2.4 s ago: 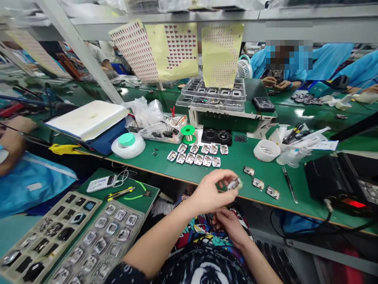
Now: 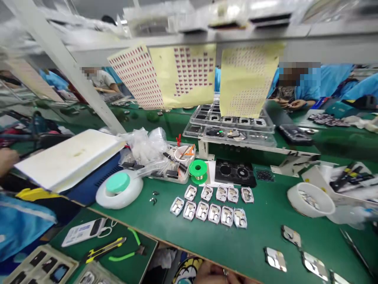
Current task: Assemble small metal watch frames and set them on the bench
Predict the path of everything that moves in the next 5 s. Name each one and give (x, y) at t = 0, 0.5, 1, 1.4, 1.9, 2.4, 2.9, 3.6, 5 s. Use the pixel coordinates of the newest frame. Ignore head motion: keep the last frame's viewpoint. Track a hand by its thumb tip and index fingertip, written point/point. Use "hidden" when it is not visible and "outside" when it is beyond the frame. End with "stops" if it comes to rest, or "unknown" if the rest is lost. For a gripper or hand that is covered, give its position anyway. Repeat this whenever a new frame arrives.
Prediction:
left hand: (229, 264)/(228, 257) outside outside outside outside outside outside outside outside

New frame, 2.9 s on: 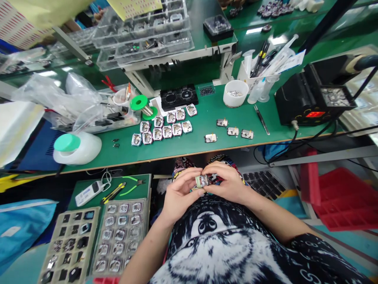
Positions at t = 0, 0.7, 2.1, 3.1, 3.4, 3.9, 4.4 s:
pale green watch frame: (201, 181) (199, 185) (193, 184) (193, 181) stops
dark metal watch module: (211, 180) (209, 183) (207, 185) (217, 177) (224, 173) (233, 168) (237, 164)
left hand: (203, 192)/(199, 175) (202, 195)/(197, 178) (200, 192)/(193, 179) (197, 190)/(191, 174) (197, 188)/(191, 173) stops
right hand: (202, 187)/(202, 176) (202, 191)/(201, 179) (204, 192)/(204, 181) (210, 181)/(212, 171) (215, 177)/(218, 166) (223, 171)/(229, 161) (227, 167)/(235, 156)

